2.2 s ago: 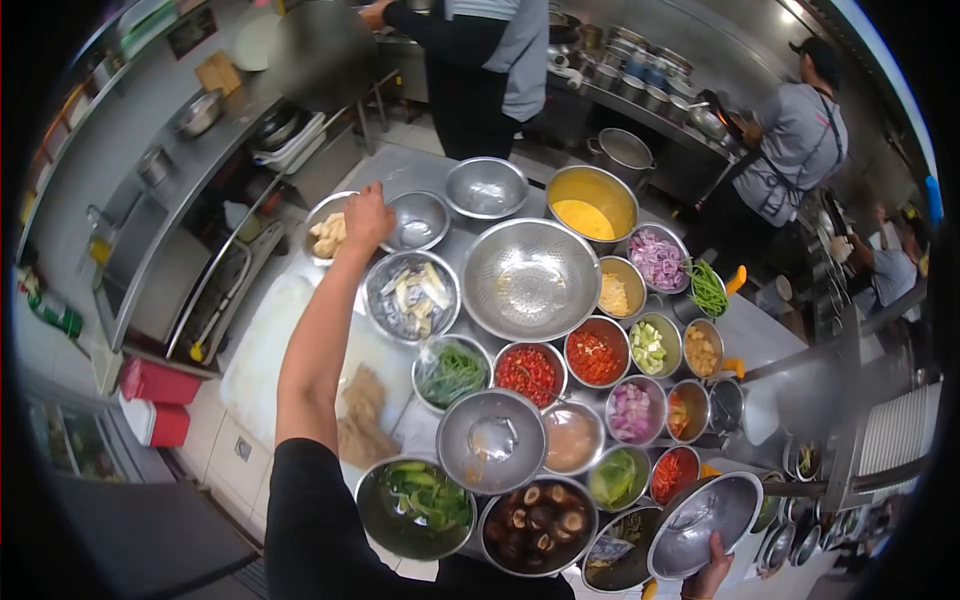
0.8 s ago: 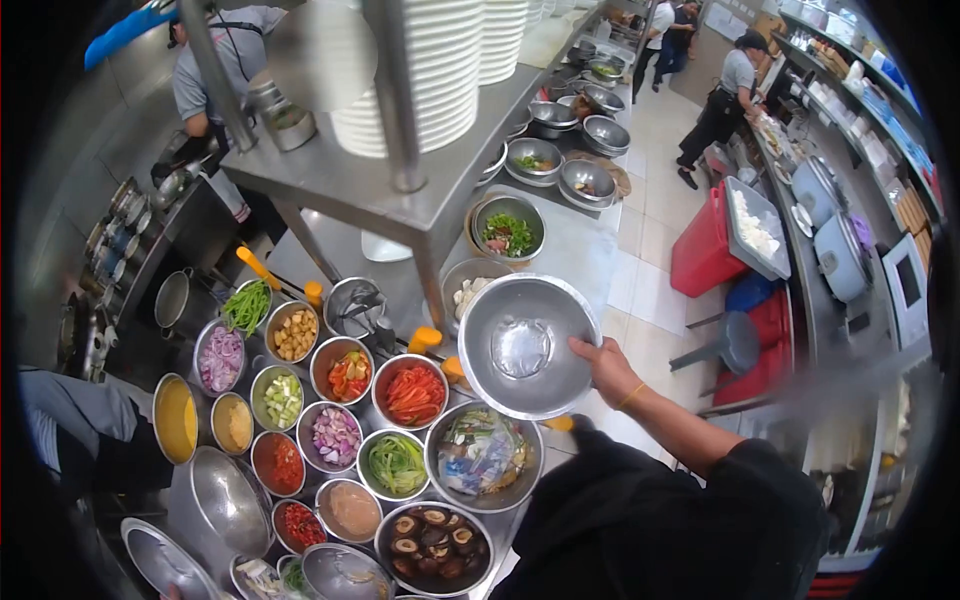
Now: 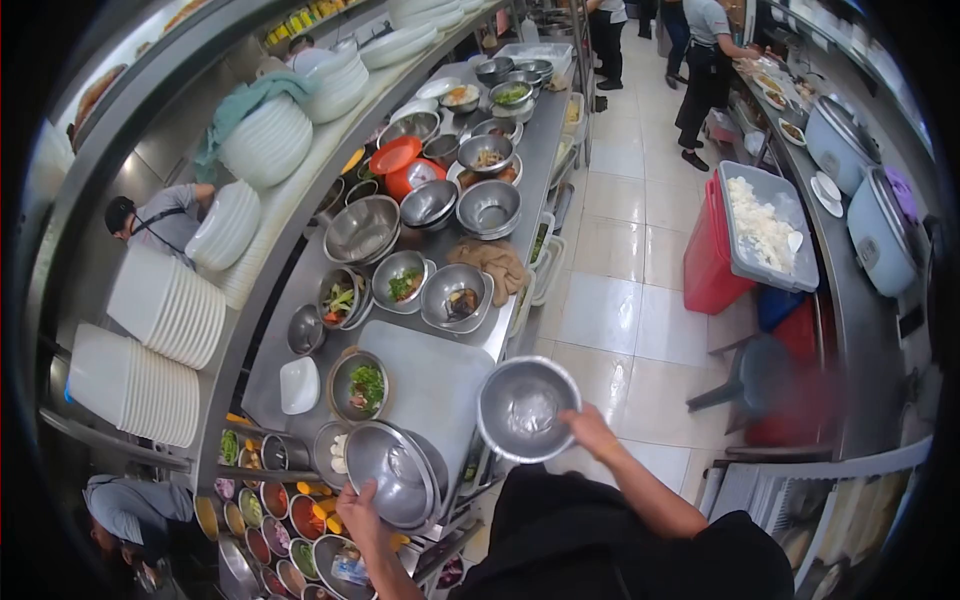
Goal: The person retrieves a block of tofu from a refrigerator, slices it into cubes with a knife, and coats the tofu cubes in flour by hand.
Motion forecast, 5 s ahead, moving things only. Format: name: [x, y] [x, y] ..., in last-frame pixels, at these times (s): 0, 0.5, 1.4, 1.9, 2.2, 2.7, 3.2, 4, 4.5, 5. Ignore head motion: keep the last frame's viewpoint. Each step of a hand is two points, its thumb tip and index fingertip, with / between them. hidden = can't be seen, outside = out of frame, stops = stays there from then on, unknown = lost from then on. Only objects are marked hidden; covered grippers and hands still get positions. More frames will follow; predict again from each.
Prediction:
small steel bowl: [528, 408] [439, 213] [436, 177] [485, 207] stops
small steel bowl: [389, 474] [379, 291] hidden hidden hidden hidden hidden hidden hidden hidden
medium steel bowl: [402, 477] [385, 287] [421, 169] [403, 198] [463, 223] [615, 294] [455, 367] hidden hidden [458, 376]
glass refrigerator door: [833, 540] [833, 540] [833, 540] [833, 540] [833, 540] [833, 540] [836, 500] hidden hidden hidden
left hand: [373, 477]/[373, 472] [364, 302]/[362, 299] [395, 173]/[401, 182] [374, 210]/[366, 202] unknown
right hand: [562, 407]/[558, 402] [457, 202]/[463, 208] [462, 153]/[465, 139] [513, 183]/[532, 183] unknown

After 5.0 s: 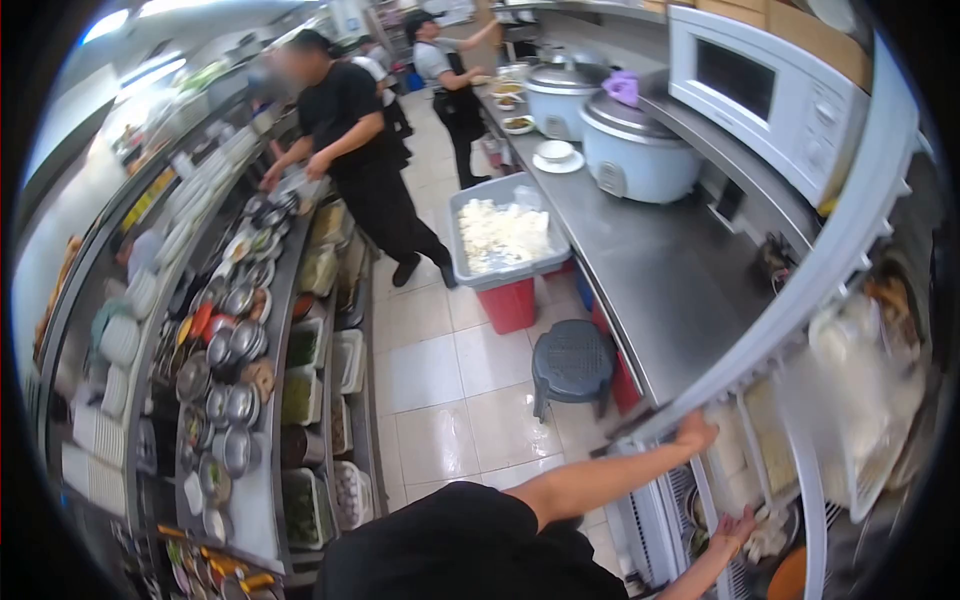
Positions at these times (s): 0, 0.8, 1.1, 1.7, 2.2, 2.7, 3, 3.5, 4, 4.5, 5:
clear plastic container lid: [730, 457] [745, 463] [766, 449] [771, 437] [773, 435] [763, 439] [776, 444] [780, 456] [776, 450] [778, 446] [776, 442]
plastic tray of yellowish food: [771, 438] [782, 445] [785, 447] hidden hidden hidden [788, 451] [791, 466] [788, 459] [788, 455] [786, 451]
left hand: [713, 422]/[701, 398] [766, 443]/[767, 450] [779, 419]/[786, 419] [773, 409]/[774, 408] [776, 415]/[778, 413] [782, 418]/[789, 419] [785, 401]/[790, 419] [784, 390]/[788, 418] [783, 388]/[786, 413] [782, 398]/[789, 401] [780, 396]/[788, 402]
right hand: [750, 503]/[744, 502] [789, 496]/[787, 489] [786, 493]/[784, 484] unknown

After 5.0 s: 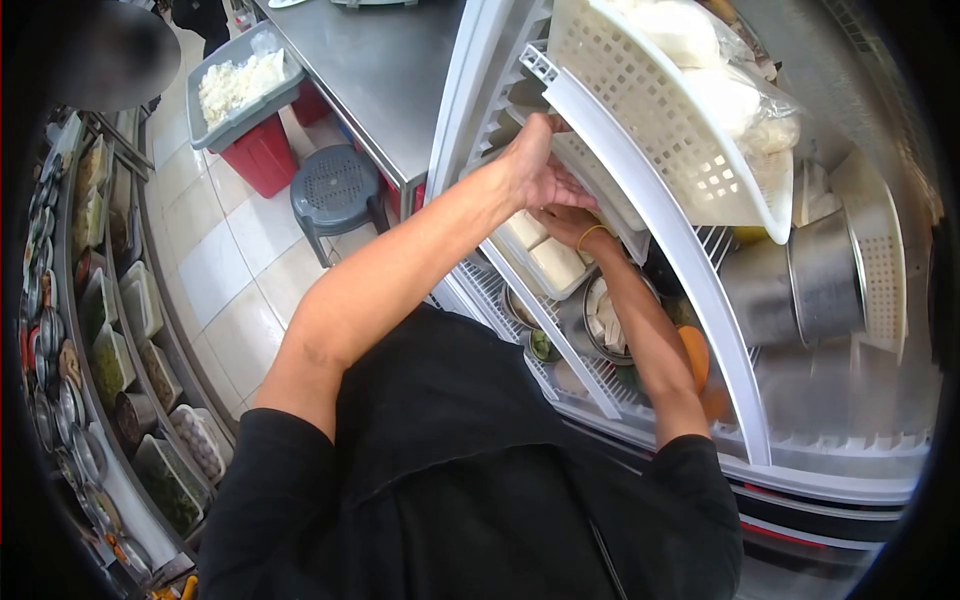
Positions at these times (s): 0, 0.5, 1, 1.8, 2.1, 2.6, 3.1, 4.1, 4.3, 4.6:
clear plastic container lid: [585, 183] [584, 192] [586, 191] [547, 203] [536, 214] [524, 228] hidden hidden hidden hidden
plastic tray of yellowish food: [603, 180] [602, 185] [605, 181] [584, 162] [572, 163] [561, 157] [561, 157] hidden hidden hidden
block of white tofu: hidden [551, 244] [553, 249] [513, 330] [524, 335] [522, 340] [472, 290] [118, 308] [89, 332] [60, 303]
left hand: [566, 115]/[586, 133] [567, 117]/[589, 138] [560, 106]/[586, 151] [555, 196]/[560, 208] [537, 205]/[542, 216] [536, 232]/[534, 241] [374, 229]/[371, 260] [220, 481]/[251, 488] [198, 476]/[224, 481] [159, 460]/[181, 467]
right hand: [531, 207]/[542, 194] [540, 264]/[547, 218] [554, 273]/[563, 229] [527, 328]/[520, 302] [569, 301]/[512, 290] [547, 302]/[499, 295] [476, 254]/[440, 259] [106, 297]/[102, 321] [77, 323]/[78, 349] [53, 297]/[52, 318]

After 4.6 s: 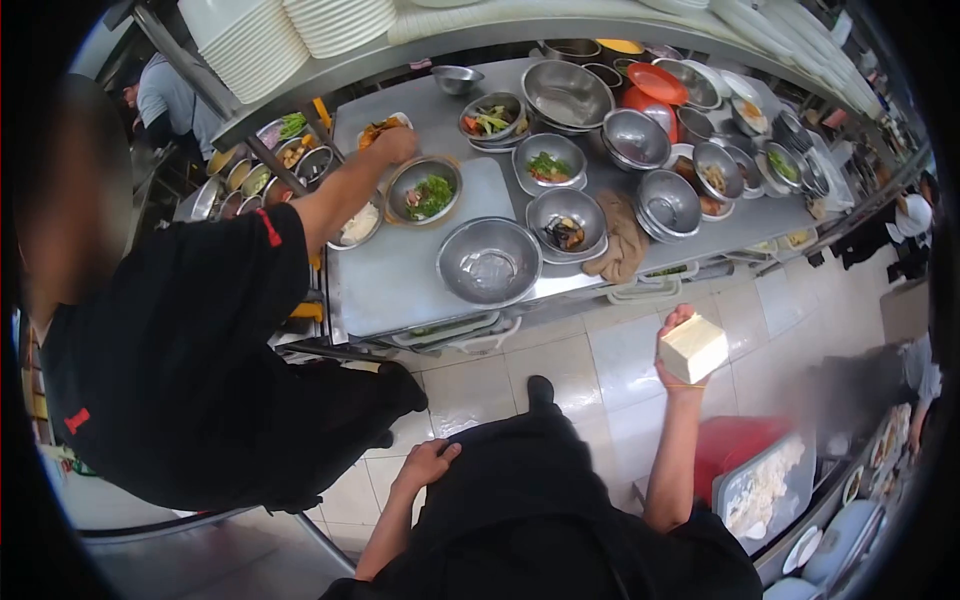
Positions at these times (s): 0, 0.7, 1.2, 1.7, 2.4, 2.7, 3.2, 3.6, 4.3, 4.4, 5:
block of white tofu: [693, 348] [714, 309] [635, 230] [641, 241] [597, 212] [558, 199] [570, 195] [602, 191] [653, 192] [647, 193] [591, 195]
yellow-handled knife: [297, 313] [297, 313] [297, 313] [297, 313] [296, 309] [287, 309] [248, 296] [165, 276] [502, 120] [495, 151] [522, 319]
left hand: [458, 443]/[446, 443] [507, 375]/[499, 382] [496, 284]/[493, 289] [451, 283]/[448, 291] [284, 303]/[273, 311] [273, 303]/[267, 311] [221, 283]/[214, 293] [76, 291]/[69, 296] [478, 97]/[454, 100] [476, 136]/[452, 139] [566, 318]/[558, 335]
right hand: [709, 325]/[689, 302] [718, 284]/[697, 268] [635, 202]/[604, 193] [638, 215]/[610, 208] [593, 189]/[563, 185] [556, 173]/[527, 173] [569, 163]/[541, 171] [606, 160]/[578, 164] [643, 163]/[626, 169] [637, 165]/[620, 171] [583, 163]/[568, 175]

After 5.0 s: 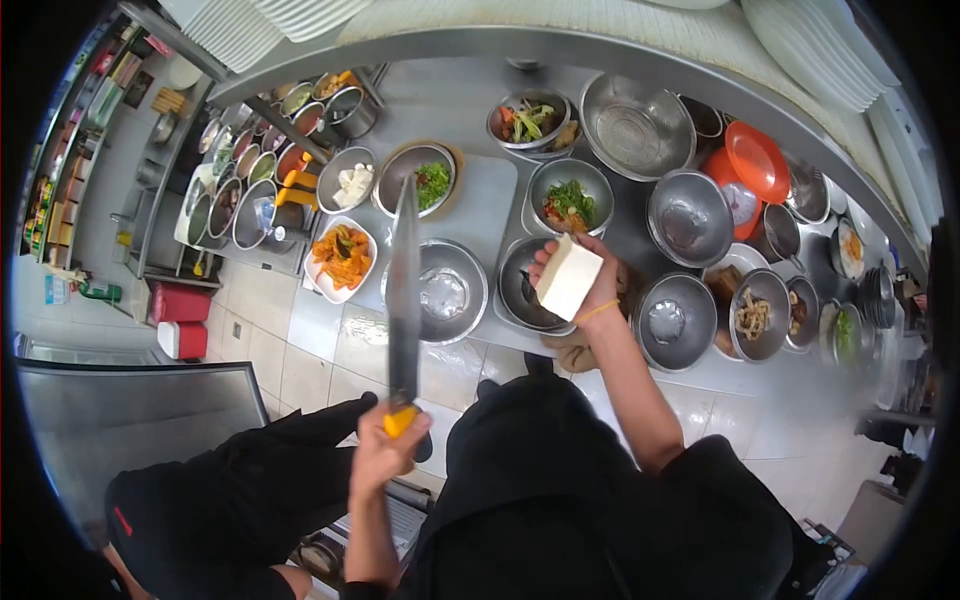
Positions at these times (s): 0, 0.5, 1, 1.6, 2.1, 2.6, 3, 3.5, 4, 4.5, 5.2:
block of white tofu: [569, 277] [498, 281] [476, 283] [459, 280] [440, 282] [418, 269] [441, 238] [472, 276] [472, 292] [474, 273] [475, 223]
yellow-handled knife: [402, 382] [472, 371] [459, 369] [450, 361] [441, 354] [421, 377] [404, 454] [410, 442] [443, 402] [445, 386] [437, 310]
left hand: [426, 412]/[416, 419] [458, 390]/[472, 413] [447, 390]/[460, 410] [444, 378]/[454, 396] [437, 360]/[449, 384] [404, 356]/[429, 401] [387, 443]/[405, 483] [397, 448]/[417, 473] [433, 417]/[441, 437] [436, 403]/[445, 423] [430, 322]/[436, 348]
right hand: [583, 233]/[553, 242] [511, 224]/[477, 246] [487, 225]/[455, 248] [473, 214]/[436, 245] [456, 214]/[414, 248] [423, 267]/[413, 244] [441, 232]/[429, 215] [474, 274]/[452, 250] [477, 293]/[456, 262] [477, 273]/[457, 242] [484, 214]/[469, 197]

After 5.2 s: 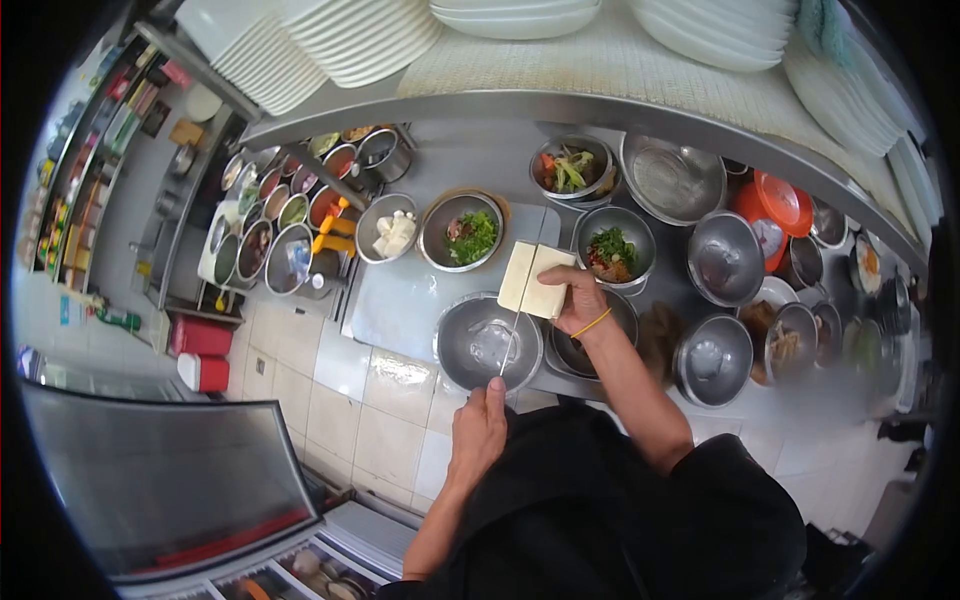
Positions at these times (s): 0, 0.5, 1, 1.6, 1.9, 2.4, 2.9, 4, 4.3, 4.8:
block of white tofu: [535, 280] [498, 279] [469, 321] [481, 311] [487, 313] [487, 318] [486, 316] [482, 317] [472, 339] [466, 355]
yellow-handled knife: [501, 367] [434, 344] [384, 358] [418, 381] [426, 381] [443, 371] [440, 368] [393, 367] [388, 378] [386, 389]
left hand: [494, 378]/[495, 402] [419, 351]/[421, 375] [369, 358]/[371, 382] [404, 386]/[397, 404] [416, 384]/[407, 403] [433, 375]/[424, 393] [427, 374]/[415, 393] [382, 370]/[384, 398] [375, 376]/[372, 406] [371, 391]/[368, 414]
right hand: [546, 272]/[527, 254] [511, 277]/[501, 255] [475, 325]/[473, 292] [492, 324]/[486, 282] [497, 327]/[491, 284] [504, 327]/[496, 285] [509, 321]/[494, 287] [501, 319]/[482, 288] [474, 341]/[467, 312] [466, 357]/[456, 328]

